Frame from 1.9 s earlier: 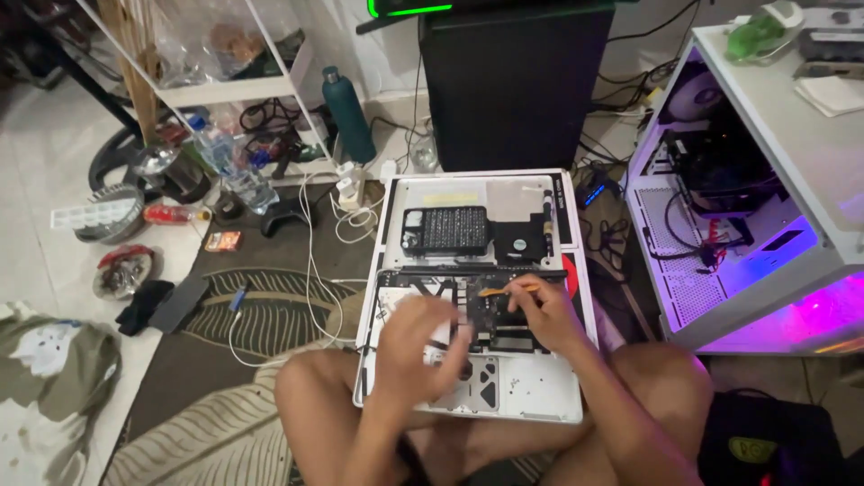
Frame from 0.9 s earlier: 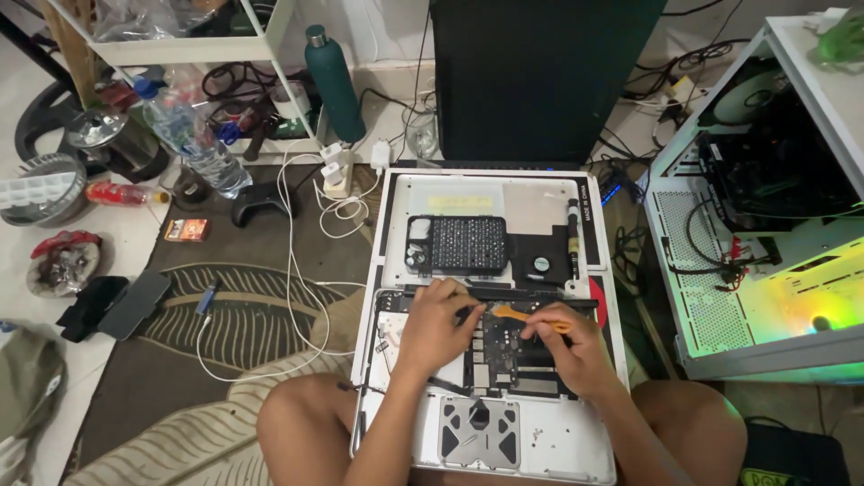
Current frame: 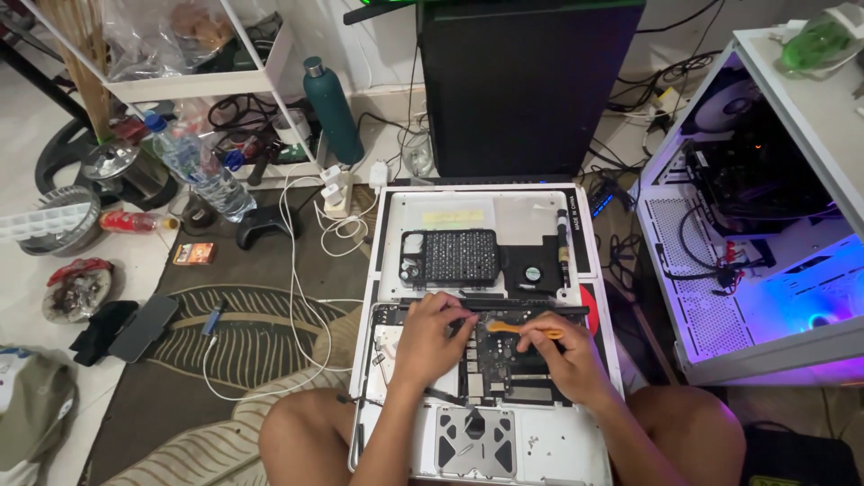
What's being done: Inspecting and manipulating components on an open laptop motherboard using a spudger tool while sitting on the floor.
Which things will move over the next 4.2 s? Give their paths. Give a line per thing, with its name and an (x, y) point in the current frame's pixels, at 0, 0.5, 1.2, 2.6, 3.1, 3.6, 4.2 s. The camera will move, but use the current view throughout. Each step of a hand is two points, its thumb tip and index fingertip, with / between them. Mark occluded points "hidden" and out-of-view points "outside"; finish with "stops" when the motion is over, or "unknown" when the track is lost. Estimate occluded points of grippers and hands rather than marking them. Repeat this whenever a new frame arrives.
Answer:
right hand: (531, 334)/(521, 335) (532, 334)/(521, 334) (529, 334)/(520, 335) (529, 333)/(520, 334) (528, 335)/(519, 334) (504, 327)/(501, 331) (519, 319)/(515, 330)

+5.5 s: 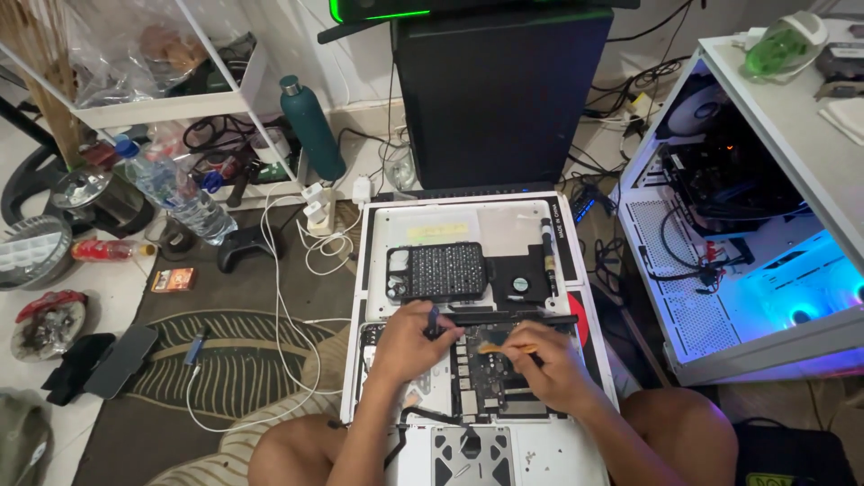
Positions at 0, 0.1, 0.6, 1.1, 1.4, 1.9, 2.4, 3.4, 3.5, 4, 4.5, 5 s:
small orange-handled brush: (505, 350) (510, 351) (512, 351) (515, 350) (506, 344) (505, 353) (507, 355) (508, 364) stops
right hand: (511, 353)/(506, 350) (513, 352)/(510, 352) (515, 350)/(510, 351) (520, 344)/(514, 349) (511, 347)/(510, 364) (510, 349)/(506, 363) (513, 349)/(507, 365) (515, 360)/(512, 363) (514, 359)/(510, 359) (515, 360)/(511, 363) (511, 364)/(510, 368) (513, 361)/(514, 370)

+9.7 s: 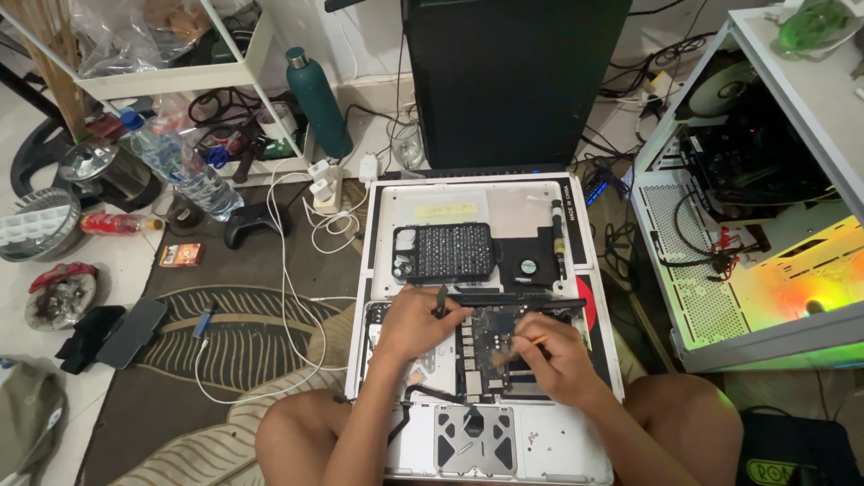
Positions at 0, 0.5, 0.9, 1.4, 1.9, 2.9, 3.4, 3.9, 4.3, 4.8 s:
small orange-handled brush: (517, 351) (512, 341) (512, 338) (514, 335) (513, 335) (516, 338) (515, 332) (510, 317) (513, 314) (506, 326)
right hand: (516, 343)/(515, 352) (515, 341)/(513, 346) (517, 340)/(512, 338) (517, 339)/(513, 340) (517, 339)/(513, 340) (521, 335)/(516, 336) (520, 332)/(514, 332) (516, 329)/(510, 321) (517, 326)/(516, 316) (511, 336)/(506, 328)

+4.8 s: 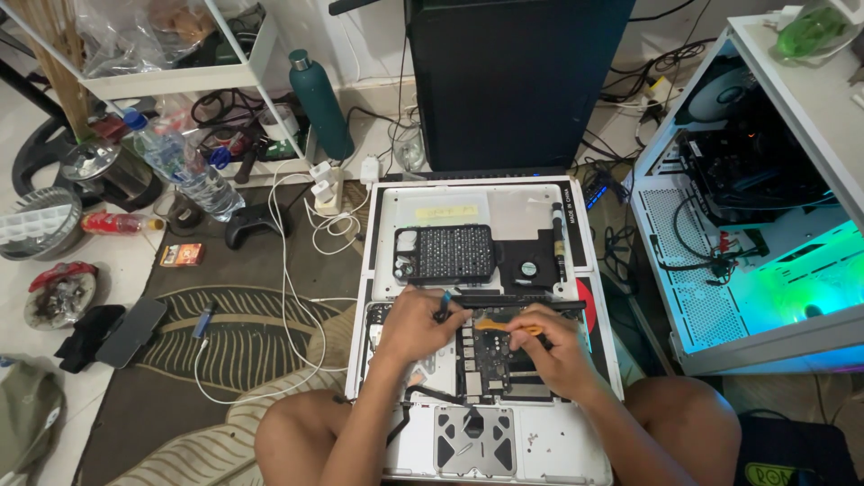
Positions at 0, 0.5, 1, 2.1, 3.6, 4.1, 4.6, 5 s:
right hand: (512, 337)/(506, 329) (516, 333)/(507, 329) (520, 328)/(512, 326) (527, 325)/(520, 327) stops

